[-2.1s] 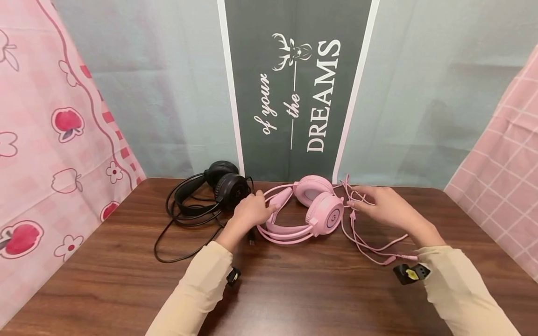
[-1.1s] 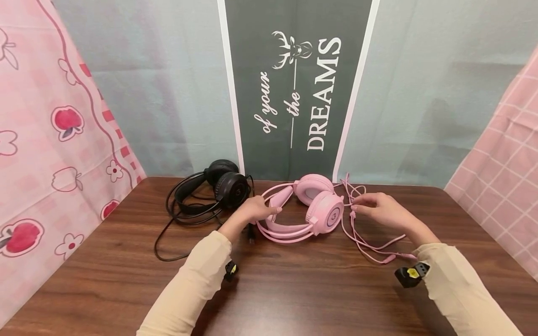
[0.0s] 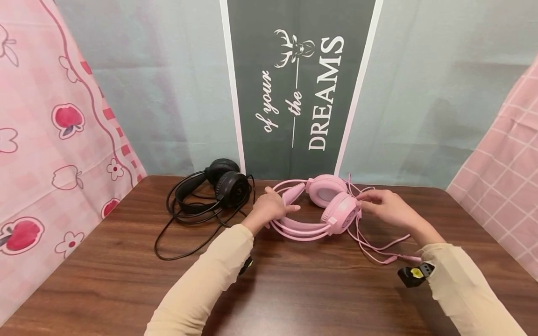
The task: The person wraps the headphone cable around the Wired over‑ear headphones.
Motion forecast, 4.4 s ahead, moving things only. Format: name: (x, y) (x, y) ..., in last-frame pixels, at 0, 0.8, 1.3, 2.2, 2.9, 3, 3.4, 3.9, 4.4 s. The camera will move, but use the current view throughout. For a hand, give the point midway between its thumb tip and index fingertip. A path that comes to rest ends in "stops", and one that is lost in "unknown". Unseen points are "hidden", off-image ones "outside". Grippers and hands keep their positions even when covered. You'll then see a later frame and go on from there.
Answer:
pink wired over-ear headphones: (318, 208) (315, 211) (309, 212) (291, 190) (280, 181) (281, 180) (283, 183) (275, 185) (274, 177)
left hand: (289, 203) (277, 204) (268, 197) (243, 179) (229, 171) (228, 171) (229, 172) (225, 175) (226, 177)
right hand: (364, 205) (369, 206) (374, 202) (376, 246) (378, 229) (377, 228) (382, 234) (394, 215) (384, 221)

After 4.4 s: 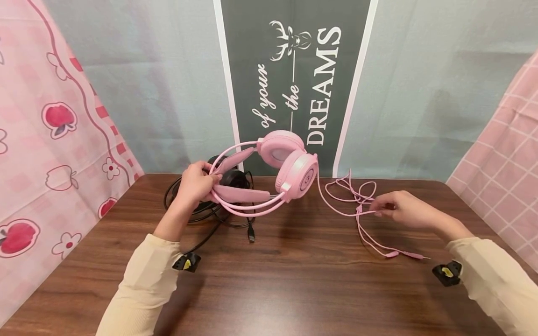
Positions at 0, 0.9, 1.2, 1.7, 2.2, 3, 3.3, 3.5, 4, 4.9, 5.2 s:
pink wired over-ear headphones: (272, 174) (286, 184) (287, 182) (292, 185) (294, 190) (295, 199) (295, 203) (295, 201) (288, 198) (292, 202) (294, 204)
left hand: (223, 175) (240, 181) (243, 181) (246, 183) (249, 184) (252, 189) (249, 190) (248, 191) (241, 188) (247, 190) (248, 191)
right hand: (383, 216) (354, 220) (347, 222) (337, 221) (332, 216) (336, 206) (341, 202) (345, 201) (353, 202) (332, 204) (334, 199)

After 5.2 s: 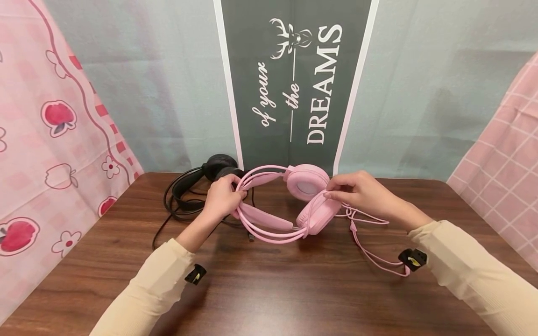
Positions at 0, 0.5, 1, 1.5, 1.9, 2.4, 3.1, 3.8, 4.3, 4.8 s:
pink wired over-ear headphones: (294, 203) (295, 205) (294, 215) (292, 218) (292, 222) (300, 227) (309, 231) (304, 221) (292, 200) (285, 185)
left hand: (248, 190) (248, 190) (250, 192) (246, 195) (249, 197) (257, 199) (266, 198) (259, 193) (241, 187) (232, 184)
right hand: (334, 198) (340, 198) (356, 192) (373, 186) (370, 182) (355, 170) (342, 174) (348, 183) (364, 186) (364, 187)

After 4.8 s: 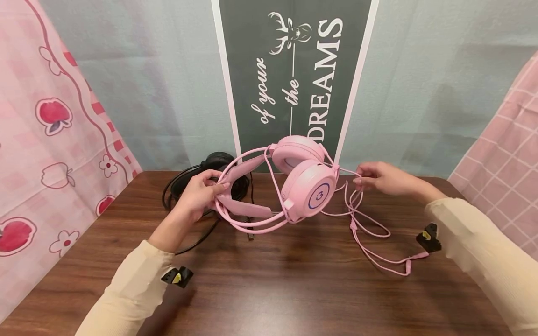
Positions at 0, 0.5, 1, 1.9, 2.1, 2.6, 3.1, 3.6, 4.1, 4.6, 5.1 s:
pink wired over-ear headphones: (285, 184) (284, 175) (280, 168) (276, 159) (274, 160) (273, 157) (266, 147) (255, 141) (249, 137) (247, 135) (241, 131)
left hand: (231, 183) (230, 179) (228, 176) (225, 171) (223, 172) (223, 170) (218, 168) (207, 165) (202, 164) stops
right hand: (364, 185) (366, 187) (370, 184) (379, 180) (379, 186) (391, 188) (396, 190) (398, 189) (398, 185) (409, 162) (408, 160)

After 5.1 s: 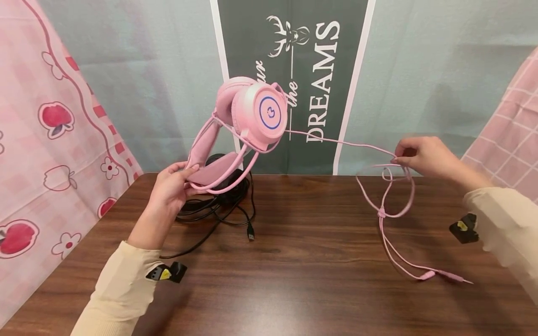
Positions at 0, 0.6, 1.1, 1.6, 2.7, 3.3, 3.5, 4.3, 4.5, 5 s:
pink wired over-ear headphones: (240, 133) (242, 138) (244, 139) (247, 142) (247, 143) (250, 144) (249, 141) (241, 145) (242, 149) (248, 155)
left hand: (199, 165) (199, 168) (200, 168) (203, 169) (202, 170) (205, 168) (204, 167) (201, 172) (202, 173) (209, 175)
right hand: (406, 160) (402, 166) (407, 167) (405, 180) (405, 181) (414, 182) (420, 160) (380, 196) (370, 205) (357, 217)

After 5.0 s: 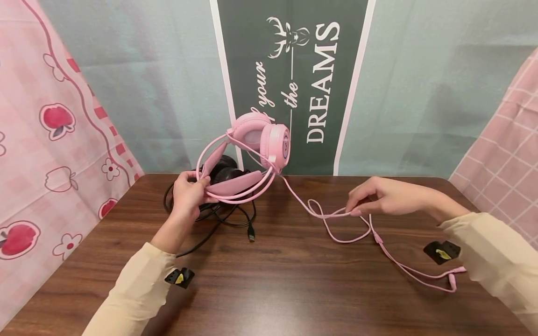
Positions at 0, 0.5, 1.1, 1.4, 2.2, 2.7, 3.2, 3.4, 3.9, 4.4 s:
pink wired over-ear headphones: (248, 157) (254, 158) (263, 164) (270, 171) (289, 195) (291, 211) (290, 211) (288, 204) (293, 215) (303, 221)
left hand: (209, 176) (214, 176) (222, 175) (227, 178) (240, 187) (242, 195) (241, 198) (238, 195) (242, 201) (253, 205)
right hand: (357, 218) (361, 222) (347, 202) (339, 169) (348, 166) (355, 165) (367, 168) (370, 167) (364, 162) (355, 155)

